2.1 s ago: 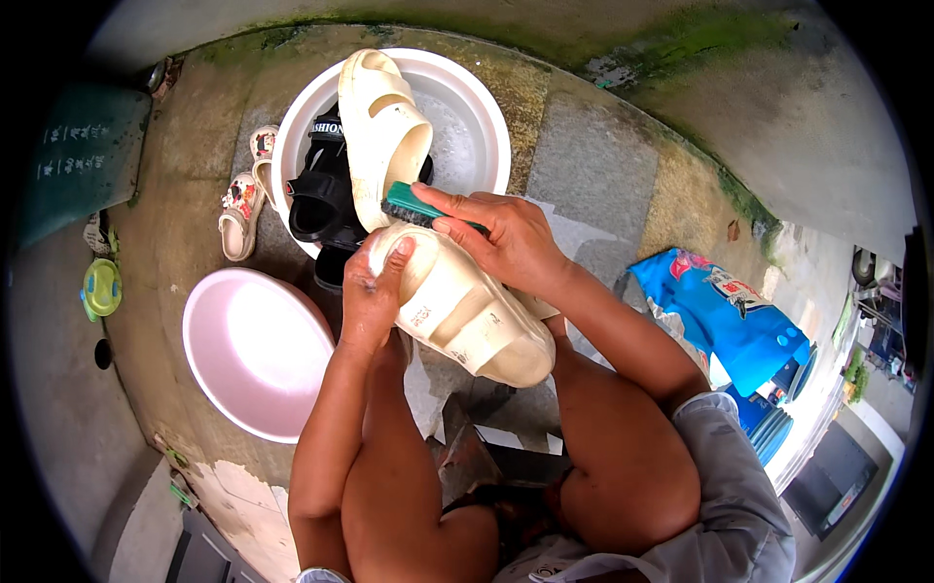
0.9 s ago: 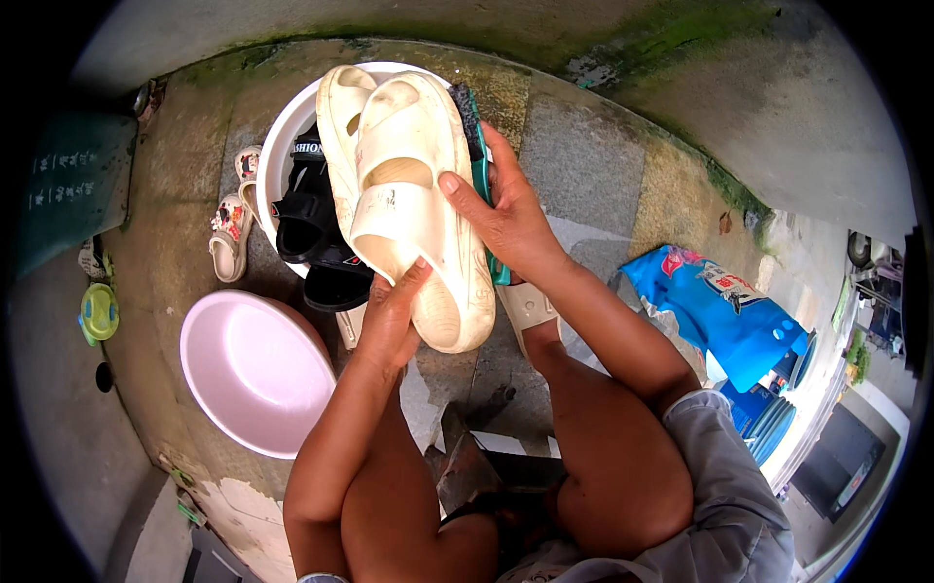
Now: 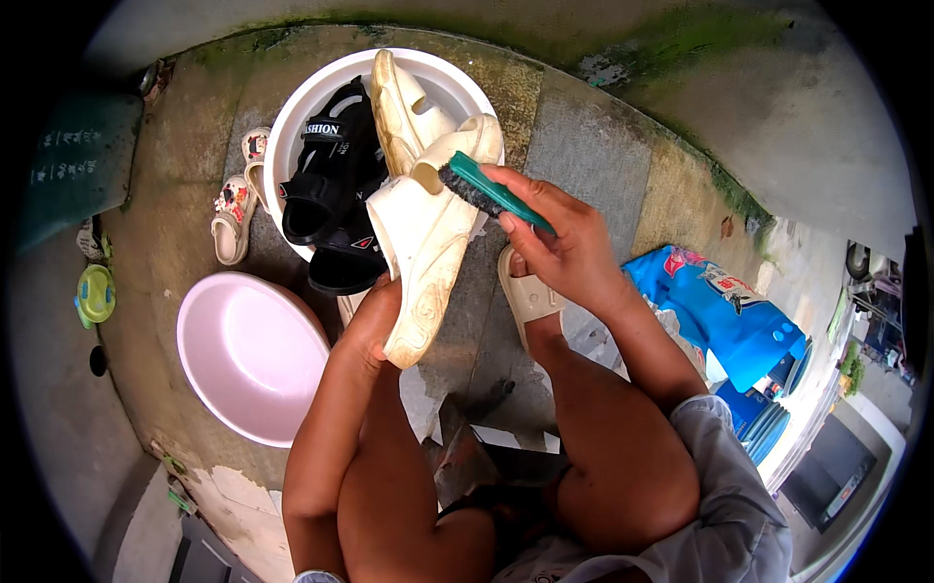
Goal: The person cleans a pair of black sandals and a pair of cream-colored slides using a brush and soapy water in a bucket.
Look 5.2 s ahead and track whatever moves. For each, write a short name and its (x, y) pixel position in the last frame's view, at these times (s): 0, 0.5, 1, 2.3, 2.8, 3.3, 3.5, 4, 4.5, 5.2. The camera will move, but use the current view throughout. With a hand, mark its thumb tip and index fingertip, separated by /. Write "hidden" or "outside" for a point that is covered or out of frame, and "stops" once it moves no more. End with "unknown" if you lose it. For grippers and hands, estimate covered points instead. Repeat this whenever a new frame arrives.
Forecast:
cream slide sandal: (430, 233) (424, 219) (398, 209) (376, 221) (382, 221) (391, 223) (366, 227) (382, 221) (383, 229) (381, 220)
green scrub brush: (492, 194) (516, 168) (471, 167) (410, 287) (416, 247) (463, 160) (414, 296) (427, 208) (434, 208) (427, 186)
left hand: (415, 257)/(440, 248) (400, 251)/(411, 236) (375, 232)/(388, 222) (364, 249)/(378, 247) (361, 243)/(380, 241) (369, 243)/(382, 246) (355, 255)/(371, 250) (368, 245)/(385, 243) (369, 240)/(385, 243) (374, 239)/(390, 236)
right hand: (507, 221)/(493, 164) (492, 186)/(506, 109) (449, 201)/(431, 138) (392, 280)/(360, 246) (397, 264)/(367, 222) (432, 175)/(422, 133) (397, 294)/(365, 249) (402, 244)/(378, 200) (410, 238)/(392, 192) (409, 209)/(395, 165)

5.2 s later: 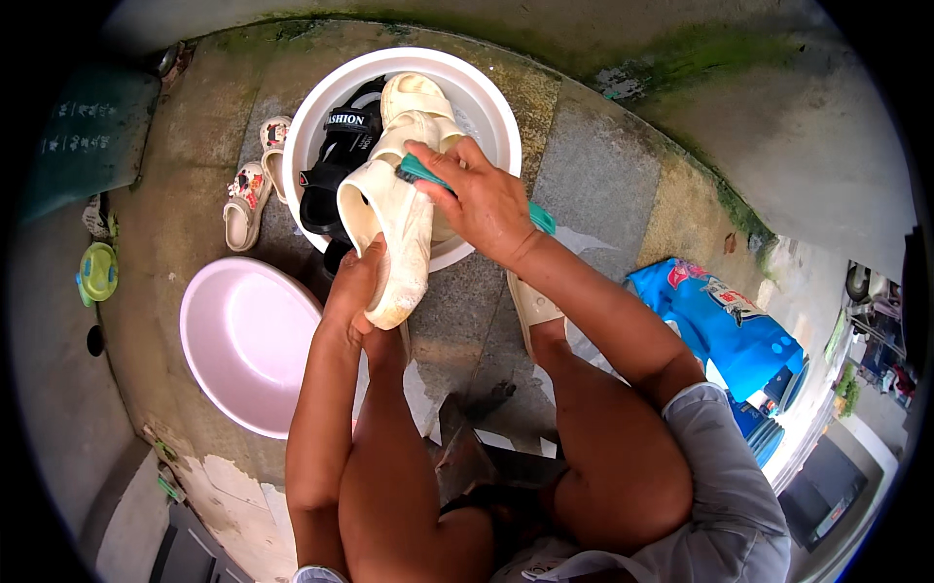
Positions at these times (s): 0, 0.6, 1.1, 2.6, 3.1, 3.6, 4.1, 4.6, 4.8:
cream slide sandal: (391, 216) (330, 179) (331, 191) (336, 162) (407, 152) (398, 162) (460, 160) (449, 180) (452, 201)
green scrub brush: (442, 184) (430, 218) (418, 225) (423, 255) (449, 220) (421, 261) (435, 250) (459, 205) (510, 151)
left hand: (383, 235)/(398, 232) (370, 200)/(360, 177) (375, 210)/(354, 191) (345, 205)/(370, 188) (356, 207)/(393, 189) (348, 212)/(387, 197) (421, 254)/(403, 192) (408, 269)/(406, 217) (405, 273)/(404, 225)
right hand: (423, 205)/(411, 161) (425, 230)/(415, 164) (423, 230)/(418, 171) (423, 260)/(403, 209) (425, 238)/(411, 197) (424, 256)/(403, 218) (437, 255)/(407, 212) (463, 218)/(438, 173) (499, 158)/(496, 121)

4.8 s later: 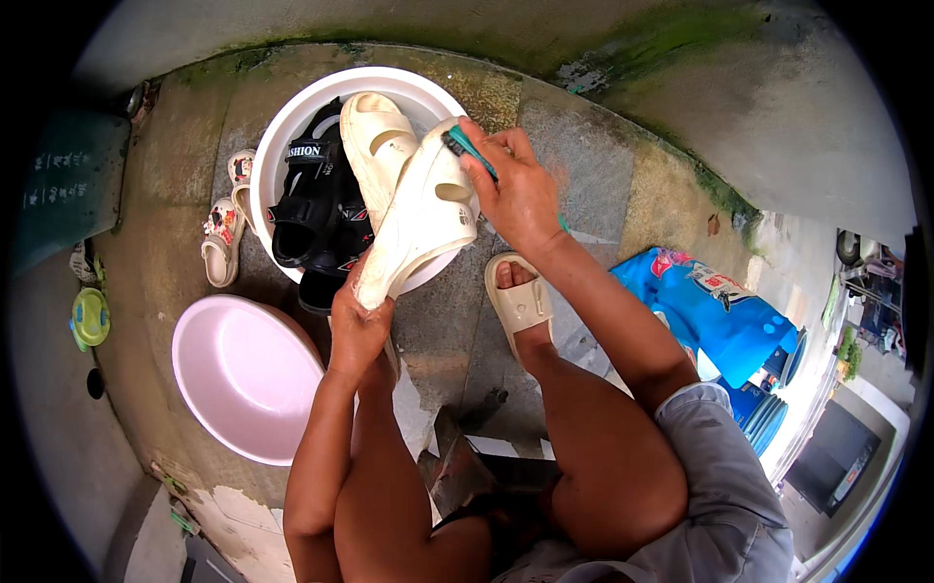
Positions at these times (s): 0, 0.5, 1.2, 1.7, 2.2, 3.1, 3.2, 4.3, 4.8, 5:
cream slide sandal: (423, 211) (441, 218) (418, 207) (496, 285) (404, 181) (430, 226) (425, 229) (423, 220) (434, 211) (419, 228)
green scrub brush: (476, 156) (509, 155) (458, 149) (562, 159) (477, 183) (446, 218) (477, 158) (410, 279) (401, 283) (476, 152)
left hand: (383, 289)/(378, 240) (398, 310)/(392, 244) (427, 249)/(385, 163) (484, 314)/(538, 257) (349, 229)/(369, 208) (361, 236)/(387, 232) (363, 233)/(389, 231) (331, 235)/(372, 221) (294, 241)/(373, 221) (299, 234)/(372, 208)
right hand: (465, 165)/(459, 126) (477, 125)/(488, 129) (434, 202)/(462, 116) (571, 159)/(541, 118) (445, 186)/(444, 150) (446, 194)/(436, 155) (461, 162)/(461, 124) (401, 293)/(359, 265) (388, 278)/(348, 250) (446, 151)/(442, 113)

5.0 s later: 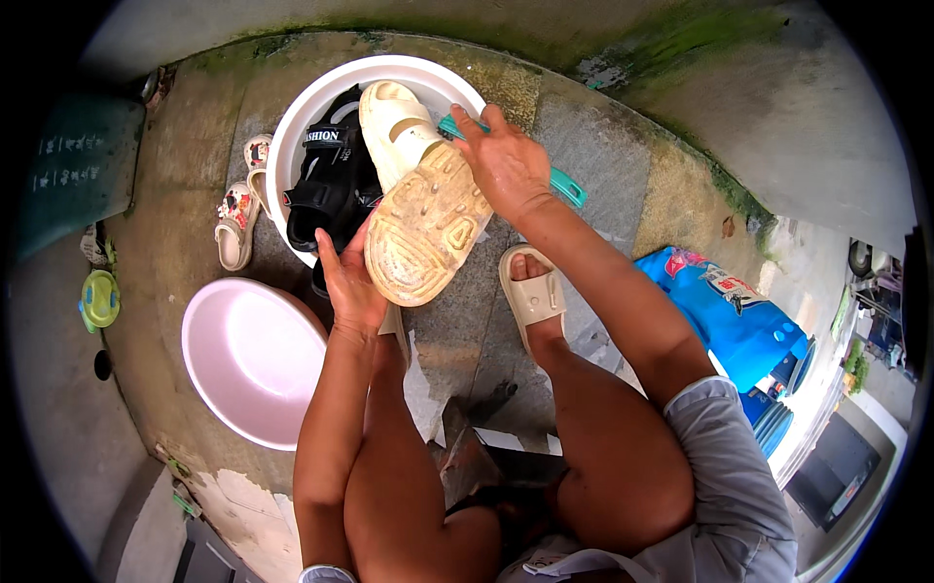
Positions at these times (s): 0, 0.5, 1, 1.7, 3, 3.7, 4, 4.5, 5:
cream slide sandal: (430, 223) (441, 212) (435, 207) (442, 192) (386, 181) (408, 167) (412, 153) (470, 214) (467, 212)
green scrub brush: (489, 149) (517, 156) (474, 231) (449, 238) (437, 267) (507, 223) (497, 223) (522, 152) (488, 175)
left hand: (312, 226)/(384, 202) (390, 226)/(387, 204) (368, 226)/(373, 207) (434, 282)/(402, 199) (371, 224)/(401, 212) (439, 239)/(433, 202) (411, 191)/(386, 157) (450, 187)/(467, 191) (433, 187)/(466, 179)
right hand: (459, 147)/(456, 110) (497, 158)/(498, 122) (458, 242)/(445, 200) (444, 251)/(418, 208) (444, 282)/(427, 249) (516, 231)/(504, 201) (506, 231)/(493, 201) (525, 175)/(526, 132) (498, 194)/(498, 159)

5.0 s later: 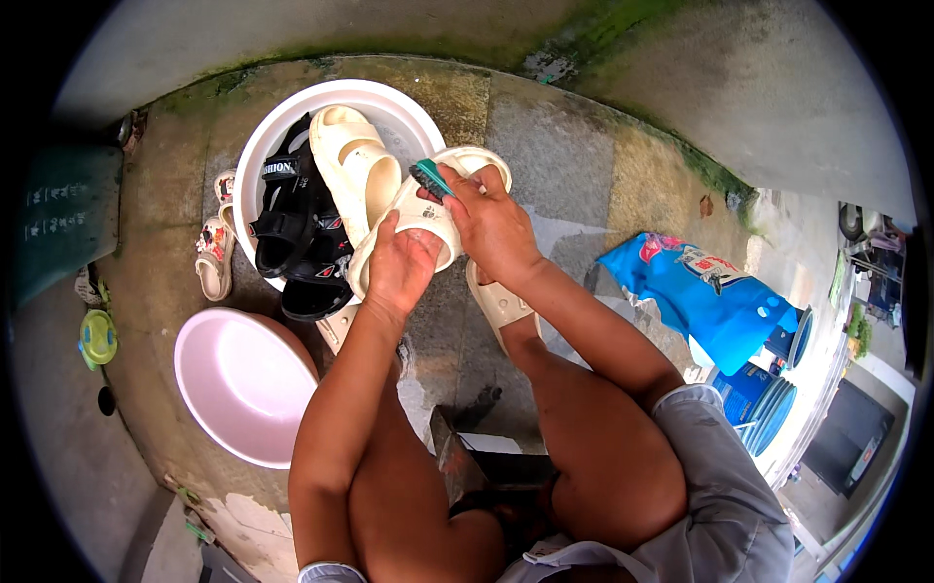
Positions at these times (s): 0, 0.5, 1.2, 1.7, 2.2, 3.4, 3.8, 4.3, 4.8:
cream slide sandal: (426, 222) (421, 232) (423, 228) (422, 230) (367, 189) (289, 201) (302, 211) stops
green scrub brush: (438, 184) (424, 204) (491, 154) (495, 153) (486, 157) (440, 214) (433, 253) (437, 235) (415, 277)
left hand: (389, 201)/(422, 189) (386, 214)/(411, 198) (390, 218)/(418, 200) (394, 216)/(423, 200) (328, 200)/(326, 186) (349, 226)/(335, 207) (337, 225)/(328, 216) (347, 237)/(330, 217) (340, 232)/(326, 212)
right hand: (450, 201)/(446, 166) (428, 215)/(414, 182) (481, 169)/(487, 154) (478, 168)/(486, 154) (457, 171)/(460, 166) (437, 235)/(400, 204) (424, 265)/(402, 238) (429, 249)/(404, 224) (419, 263)/(395, 234)

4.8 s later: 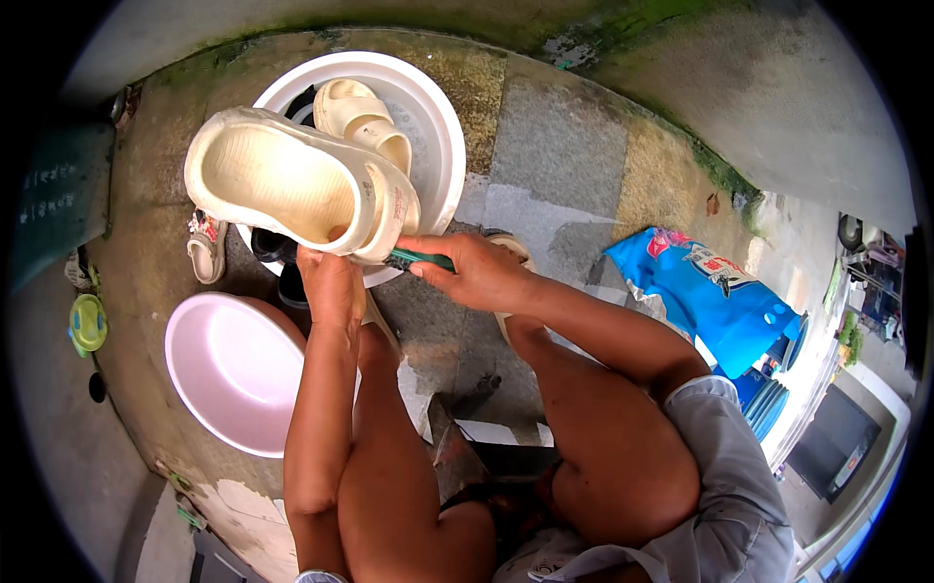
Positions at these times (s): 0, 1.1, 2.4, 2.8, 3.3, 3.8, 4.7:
cream slide sandal: (302, 187) (331, 203) (415, 231) (413, 218) (413, 236) (404, 229) (404, 233)
green scrub brush: (423, 261) (414, 243) (407, 172) (415, 191) (476, 166) (505, 191) (493, 181)
left hand: (345, 211)/(330, 190) (348, 218)/(363, 200) (409, 215)/(419, 210) (367, 196)/(409, 189) (441, 217)/(448, 222) (393, 214)/(404, 214) (454, 212)/(438, 216)
right hand: (428, 246)/(404, 216) (413, 257)/(391, 209) (432, 198)/(425, 148) (453, 230)/(428, 176) (484, 185)/(485, 142) (509, 201)/(503, 157) (491, 192)/(461, 166)

